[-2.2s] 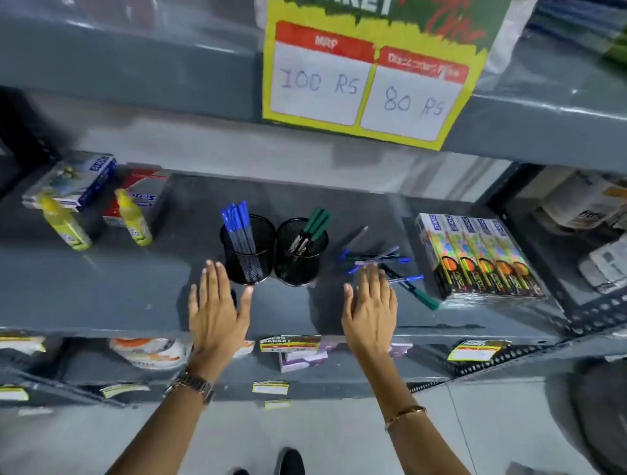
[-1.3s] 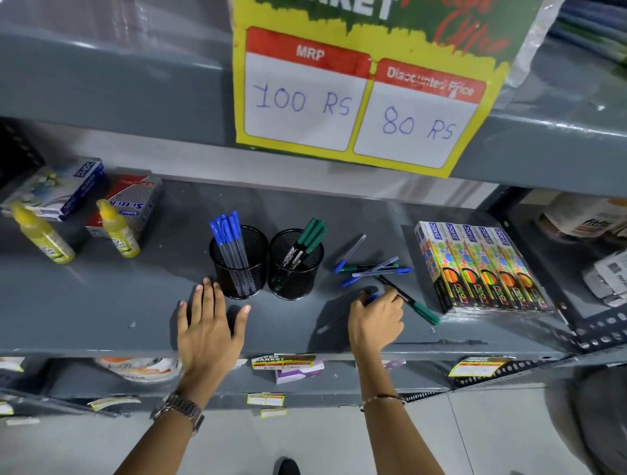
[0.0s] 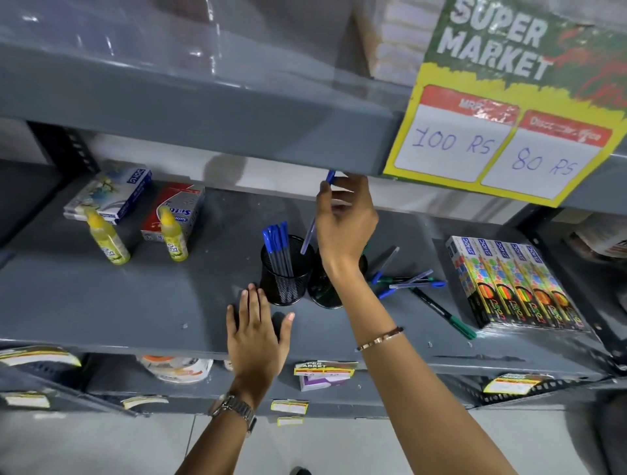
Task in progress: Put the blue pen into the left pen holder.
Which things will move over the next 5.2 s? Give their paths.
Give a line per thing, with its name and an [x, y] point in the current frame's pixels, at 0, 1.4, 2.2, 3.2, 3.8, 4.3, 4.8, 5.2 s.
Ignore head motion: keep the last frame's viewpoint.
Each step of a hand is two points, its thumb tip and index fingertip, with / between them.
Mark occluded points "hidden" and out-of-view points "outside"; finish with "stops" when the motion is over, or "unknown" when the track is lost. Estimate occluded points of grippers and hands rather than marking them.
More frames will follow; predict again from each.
blue capped pen: [417, 285] [409, 292] [371, 321] [317, 220] [298, 260] stops
blue capped pen: [405, 284] [405, 284] [405, 284] [405, 284] [405, 284] [390, 292] [401, 291] [395, 216]
right hand: [327, 184]/[335, 178] [391, 310]/[394, 300] [397, 288]/[401, 292] [327, 200]/[340, 184] [299, 244]/[315, 226] [370, 311]/[370, 294] [386, 298]/[388, 293] [404, 189]/[423, 192]

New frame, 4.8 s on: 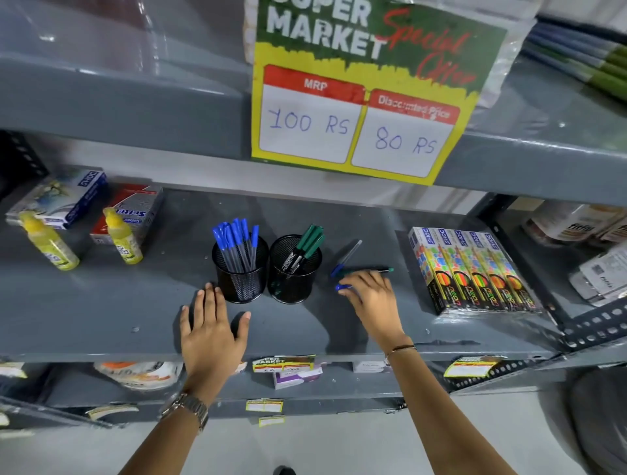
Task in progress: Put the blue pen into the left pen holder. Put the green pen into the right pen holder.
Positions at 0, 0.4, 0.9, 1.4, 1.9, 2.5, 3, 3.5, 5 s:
blue capped pen: [358, 283] [334, 208] [249, 250] [258, 252] [258, 252] [258, 252] hidden hidden hidden
blue capped pen: [346, 258] [346, 258] [346, 258] [346, 258] [349, 259] [382, 228] [246, 235] [251, 250] [253, 248]
green capped black pen: [371, 326] [371, 326] [371, 326] [371, 326] [371, 326] [371, 326] [371, 326] [371, 326] [351, 231]
right hand: [344, 291]/[345, 286] [340, 181]/[357, 183] [241, 232]/[249, 230] [334, 234]/[344, 232] [331, 278]/[341, 265] [381, 224]/[388, 229] [237, 208]/[251, 211] [240, 231]/[257, 226] [358, 207]/[381, 206]

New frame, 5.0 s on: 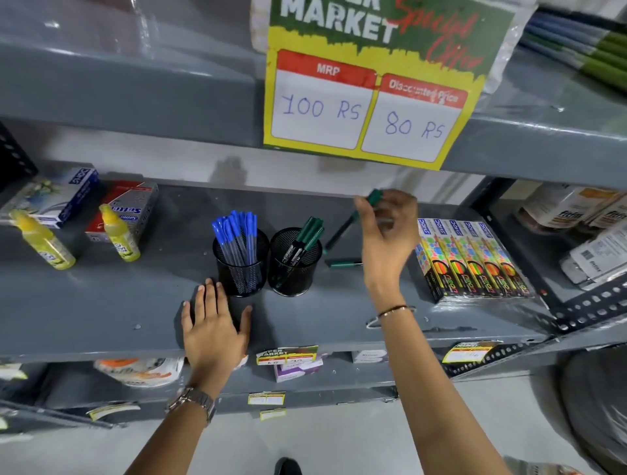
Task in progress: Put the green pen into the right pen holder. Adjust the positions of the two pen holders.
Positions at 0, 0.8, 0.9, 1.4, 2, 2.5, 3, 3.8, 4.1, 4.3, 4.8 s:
green capped black pen: [352, 220] [300, 247] [301, 248] [308, 251] [308, 251] hidden hidden hidden hidden hidden hidden
green capped black pen: [355, 262] [355, 262] [355, 262] [360, 263] [365, 249] [315, 237] [300, 249] hidden hidden hidden hidden
black mesh holder of blue pens: [242, 263] [242, 263] [242, 263] [242, 263] [242, 263] [242, 263] [242, 263] [241, 263] [240, 263] [241, 264] [248, 285]
black mesh holder of green pens: [294, 262] [294, 262] [294, 262] [294, 262] [294, 262] [294, 262] [294, 262] [290, 263] [290, 263] [291, 264] [301, 288]
left hand: [245, 307]/[215, 290] [245, 306]/[215, 287] [245, 305]/[215, 288] [244, 307]/[215, 291] [244, 306]/[214, 289] [245, 308]/[216, 289] [244, 305]/[215, 287] [255, 284]/[209, 242] [252, 276]/[226, 234] [251, 277]/[228, 235] [257, 303]/[231, 257]
right hand: [357, 197]/[380, 195] [302, 229]/[318, 222] [307, 231]/[323, 223] [345, 261]/[351, 251] [354, 243]/[364, 244] [319, 204]/[335, 215] [299, 225]/[315, 227] [285, 266]/[324, 238] [279, 271]/[309, 242] [282, 271]/[311, 244] [291, 296]/[321, 264]

